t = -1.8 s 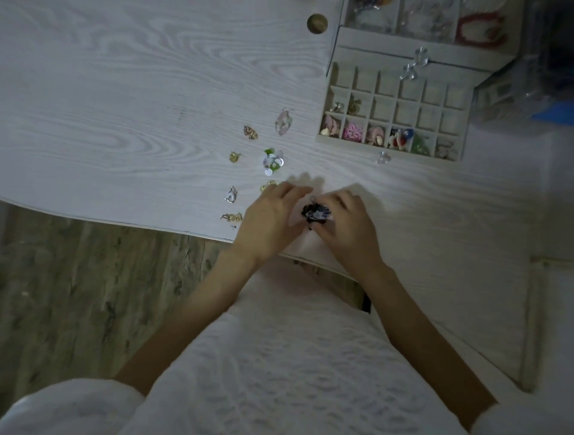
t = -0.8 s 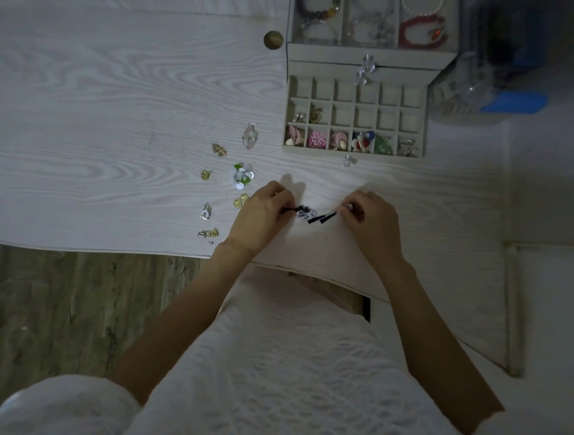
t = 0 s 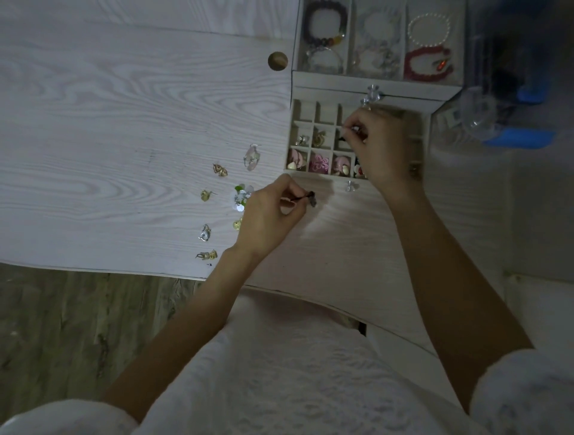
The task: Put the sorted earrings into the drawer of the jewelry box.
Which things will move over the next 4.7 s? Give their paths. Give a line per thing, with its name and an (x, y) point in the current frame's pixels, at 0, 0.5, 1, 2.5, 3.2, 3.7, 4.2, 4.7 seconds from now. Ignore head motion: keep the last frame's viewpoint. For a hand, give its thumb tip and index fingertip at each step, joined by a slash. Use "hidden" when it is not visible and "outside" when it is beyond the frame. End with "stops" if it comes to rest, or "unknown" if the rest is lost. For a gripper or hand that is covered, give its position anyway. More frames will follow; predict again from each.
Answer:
black dangling earring: (348, 134) (349, 144) (346, 146) stops
black dangling earring: (309, 197) (353, 129) (342, 143) stops
green and white flower earring: (246, 198) (246, 198) (246, 198) (246, 198) (246, 198) (246, 198) (247, 194) (285, 197)
left hand: (302, 199)/(298, 198) (349, 130)/(343, 130) (342, 155)/(335, 141) (343, 145)/(337, 139) (318, 162)/(321, 159) (236, 227)/(234, 215) (237, 205)/(233, 182) (238, 195)/(235, 189)
right hand: (345, 127)/(346, 128) (355, 144)/(352, 129) (352, 144)/(347, 136) (351, 144)/(351, 144) (362, 144)/(358, 133) (301, 231)/(294, 219) (247, 200)/(240, 177) (280, 199)/(278, 192)

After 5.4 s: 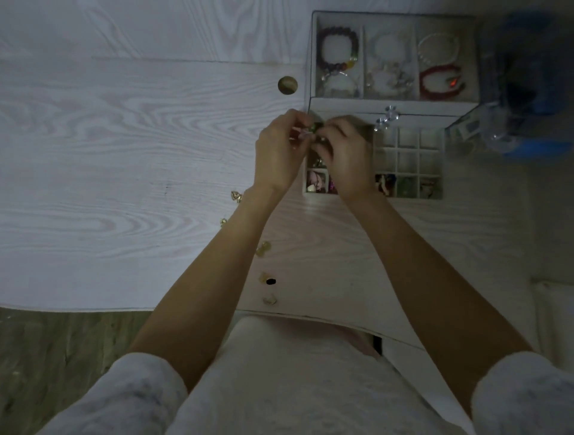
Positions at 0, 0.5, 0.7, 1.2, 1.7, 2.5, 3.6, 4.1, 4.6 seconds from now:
green and white flower earring: (310, 130) (322, 132) stops
pale pink crystal earring: (267, 183) (267, 183) (267, 183) (267, 183) (268, 182) (286, 152) (339, 140) stops
pale pink crystal earring: (272, 181) (272, 181) (272, 181) (272, 181) (276, 186) (339, 130) (343, 141) stops
left hand: (311, 135)/(310, 127) (316, 136)/(319, 124) (299, 155)/(309, 140) (251, 191)/(245, 173) (266, 184)/(268, 178) (286, 153)/(286, 150) (333, 149)/(334, 143) (228, 226)/(229, 215) (222, 238)/(212, 217)
right hand: (319, 144)/(321, 133) (333, 154)/(324, 142) (331, 155)/(322, 146) (293, 187)/(283, 174) (280, 189)/(280, 182) (342, 133)/(339, 128) (363, 165)/(354, 154) (306, 229)/(296, 218) (267, 252)/(256, 247)

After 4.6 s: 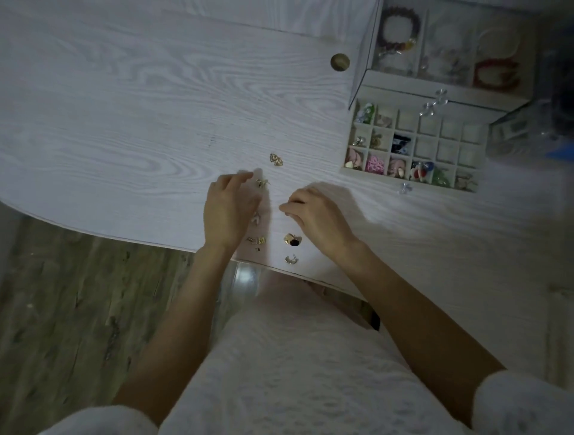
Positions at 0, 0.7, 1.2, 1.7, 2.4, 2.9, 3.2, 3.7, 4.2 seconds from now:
small round gold earrings: (262, 183) (263, 180) (267, 180) (350, 146) (410, 124) (404, 122) stops
yellow-gold disc earrings: (287, 212) (292, 208) (295, 206) (389, 168) (441, 130) (428, 123) (427, 125) stops
gold leaf-shaped earrings: (276, 160) (276, 160) (276, 160) (276, 160) (276, 160) (276, 160) (276, 160) (276, 160) (237, 180)
left hand: (255, 195)/(250, 174) (263, 181)/(266, 179) (265, 179)/(269, 179) (345, 145)/(348, 140) (401, 122)/(407, 124) (388, 139)/(396, 129) (385, 129)/(389, 125) (270, 171)/(276, 148) (232, 185)/(235, 180)
right hand: (294, 217)/(284, 209) (307, 217)/(294, 208) (317, 220)/(302, 213) (398, 165)/(394, 162) (450, 132)/(446, 127) (437, 124)/(431, 121) (437, 133)/(428, 129) (300, 178)/(296, 166) (260, 223)/(252, 208)

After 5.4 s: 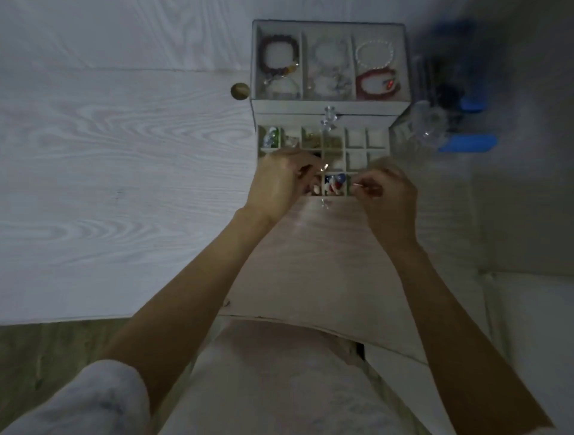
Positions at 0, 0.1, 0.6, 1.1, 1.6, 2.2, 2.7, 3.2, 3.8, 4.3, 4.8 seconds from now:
gold leaf-shaped earrings: (324, 167) (341, 160) (336, 164) stops
silver triangular earrings: (358, 185) (365, 177) (370, 163) (355, 165) stops
long gold drop earrings: (186, 287) (186, 287) (186, 287) (186, 287) (186, 287) (186, 287) (198, 286) (199, 271) (361, 138) (356, 143) (354, 143)
small silver hoop earrings: (226, 304) (226, 304) (226, 304) (226, 304) (226, 304) (220, 303) (242, 296) (261, 279) (368, 229) (392, 200) (374, 160)
left hand: (315, 169)/(319, 166) (332, 160)/(335, 161) (328, 166)/(343, 164) (316, 180)/(325, 173) (190, 271)/(196, 262) (189, 299)/(183, 274) (196, 291)/(194, 285) (195, 273)/(196, 270) (356, 142)/(359, 136) (358, 141)/(363, 136) (325, 194)/(329, 190)
right hand: (356, 188)/(355, 185) (363, 181)/(363, 177) (368, 163)/(366, 157) (361, 155)/(362, 145) (271, 274)/(266, 259) (226, 304)/(221, 301) (250, 299)/(244, 294) (268, 282)/(261, 276) (367, 231)/(366, 221) (392, 205)/(389, 197) (378, 160)/(372, 159)

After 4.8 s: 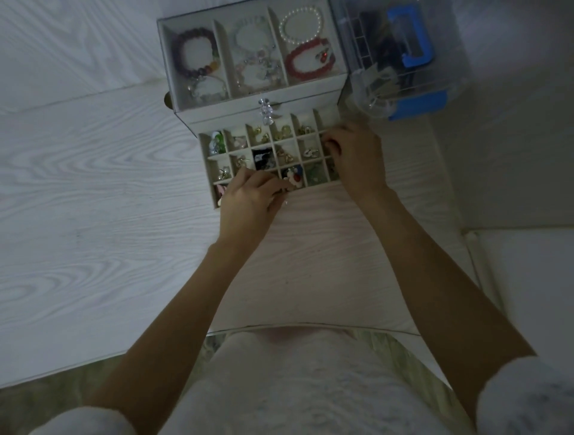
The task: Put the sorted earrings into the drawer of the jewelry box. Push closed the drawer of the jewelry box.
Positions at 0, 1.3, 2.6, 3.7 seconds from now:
small silver hoop earrings: (326, 144) (319, 163) hidden hidden
black and gold earrings: hidden (216, 292) (321, 127) hidden
jewelry box drawer with compartments: (276, 157) (276, 157) (276, 157) (266, 128)
left hand: (282, 192)/(286, 187) (190, 256)/(184, 234) (222, 204)/(210, 192) (209, 152)/(184, 133)
right hand: (331, 142)/(326, 141) (230, 294)/(230, 298) (324, 130)/(324, 129) (279, 155)/(279, 146)

